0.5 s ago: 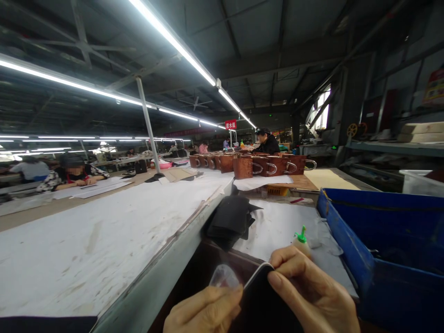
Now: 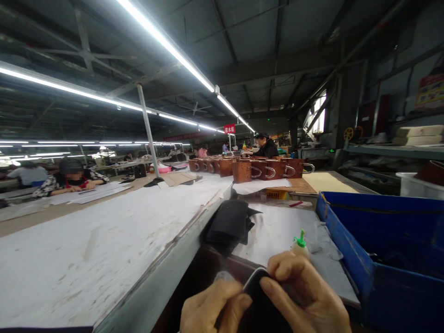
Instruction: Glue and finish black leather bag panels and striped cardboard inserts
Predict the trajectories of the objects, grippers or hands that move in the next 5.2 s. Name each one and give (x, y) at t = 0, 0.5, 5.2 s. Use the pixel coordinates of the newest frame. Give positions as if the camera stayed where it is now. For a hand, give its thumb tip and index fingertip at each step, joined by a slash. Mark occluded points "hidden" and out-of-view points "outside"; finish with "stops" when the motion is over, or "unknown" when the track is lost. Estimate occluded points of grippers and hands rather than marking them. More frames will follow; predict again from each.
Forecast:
right hand: (264, 275)/(275, 281) (264, 251)/(263, 285) unknown

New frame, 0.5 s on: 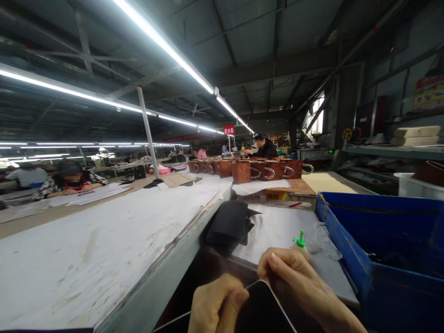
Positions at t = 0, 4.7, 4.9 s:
left hand: (240, 284)/(237, 307) outside outside

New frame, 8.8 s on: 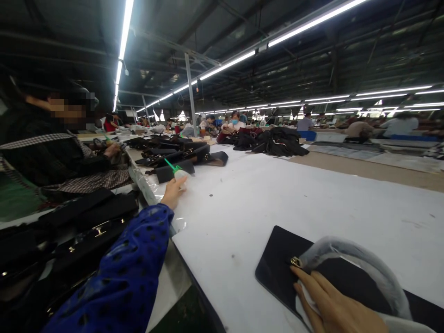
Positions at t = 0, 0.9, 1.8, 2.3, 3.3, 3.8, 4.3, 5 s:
black leather panel with wrapped handle: (336, 291) (358, 301) stops
white wiping cloth: (326, 313) outside outside outside (350, 298) outside (387, 330) (371, 315)
clear squeeze bottle with green nozzle: (180, 176) (232, 235) (221, 224) (204, 217) stops
left hand: (186, 176)/(186, 177) (221, 238)/(243, 231) (219, 234)/(228, 214) (217, 235)/(219, 232) outside outside outside outside
right hand: (307, 288)/(294, 267) (295, 287)/(290, 271) (291, 293)/(281, 294) (275, 274)/(270, 291) (267, 270)/(265, 280) (270, 276)/(265, 286) (272, 261)/(267, 270) (271, 264)/(269, 273)

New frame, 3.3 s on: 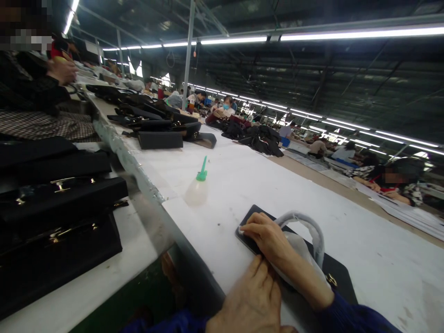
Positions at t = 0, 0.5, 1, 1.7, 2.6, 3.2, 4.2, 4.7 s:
white wiping cloth: (300, 254) (313, 273) (314, 269) (307, 262) (323, 279) (308, 270) (295, 291) (298, 294)
left hand: outside/(278, 275) (286, 304)/(281, 278) (288, 297)/(279, 277) (301, 316)/(279, 276) (292, 302)/(281, 276) (298, 321)/(280, 276) (289, 299)/(281, 277) outside/(279, 284)
right hand: (249, 235)/(245, 242) (250, 240)/(244, 247) (252, 230)/(246, 237) (251, 232)/(247, 239) (251, 236)/(245, 239) (255, 236)/(250, 246) (263, 239)/(255, 240) (257, 242)/(254, 249)

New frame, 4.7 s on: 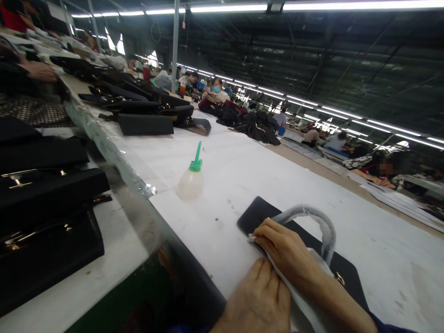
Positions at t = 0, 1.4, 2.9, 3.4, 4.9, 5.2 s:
white wiping cloth: (305, 291) (308, 293) (307, 289) (314, 308) outside outside
left hand: outside/(282, 279) (296, 305)/(284, 273) (315, 331)/(284, 274) (313, 327)/(285, 274) (300, 310)/(302, 269) (292, 311)/(298, 273)
right hand: (258, 236)/(255, 243) (265, 239)/(263, 248) (261, 239)/(257, 246) (265, 246)/(263, 256) (416, 317)/(390, 305) (425, 303)/(404, 273)

